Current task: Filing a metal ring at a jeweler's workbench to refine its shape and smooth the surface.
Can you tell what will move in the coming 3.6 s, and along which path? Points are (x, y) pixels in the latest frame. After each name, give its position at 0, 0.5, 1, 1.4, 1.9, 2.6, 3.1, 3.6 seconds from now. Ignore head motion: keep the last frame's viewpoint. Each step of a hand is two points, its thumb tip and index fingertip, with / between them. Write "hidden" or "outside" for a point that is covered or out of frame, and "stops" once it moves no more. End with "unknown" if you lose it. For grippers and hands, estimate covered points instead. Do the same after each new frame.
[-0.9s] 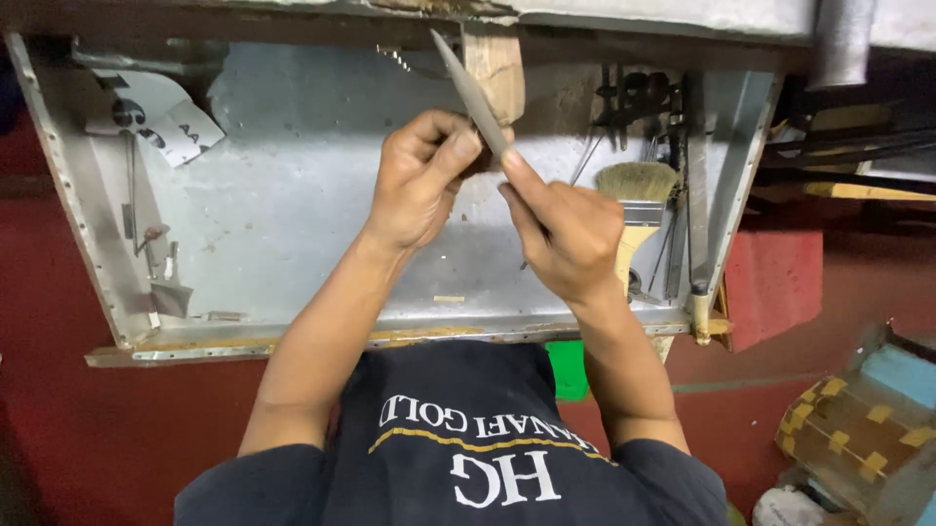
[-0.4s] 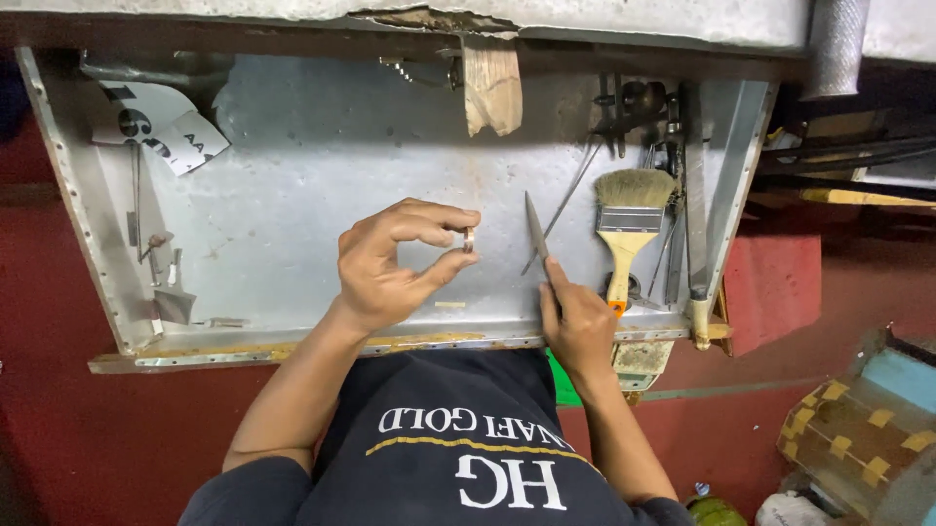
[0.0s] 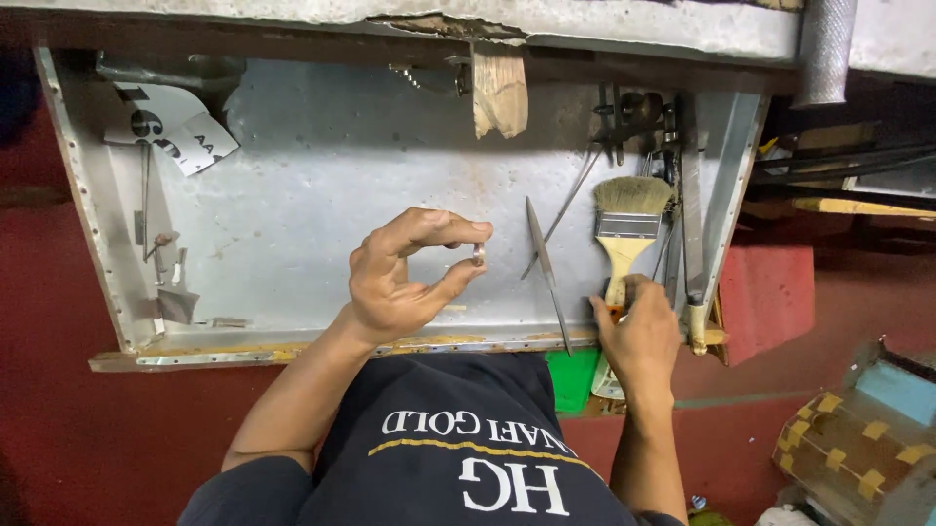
small metal ring: (478, 253) (447, 236) (435, 209) (438, 234) (441, 264) (440, 225) (442, 231) (448, 236)
wide paintbrush with orange-tipped handle: (626, 244) (627, 236) (476, 255) (548, 233) (580, 234) (610, 249) stops
left hand: (483, 261)/(449, 213) (453, 243)/(449, 242) (443, 214)/(426, 220) (450, 258)/(435, 262) (441, 271)/(439, 257) (431, 223)/(443, 216) (431, 232)/(443, 217) (441, 236)/(443, 222)
right hand: (599, 300)/(631, 281) (606, 224)/(627, 213) (484, 220)/(470, 193) (513, 234)/(530, 236) (571, 216)/(567, 201) (737, 398)/(694, 315) (735, 426)/(734, 378) (592, 351)/(605, 347)

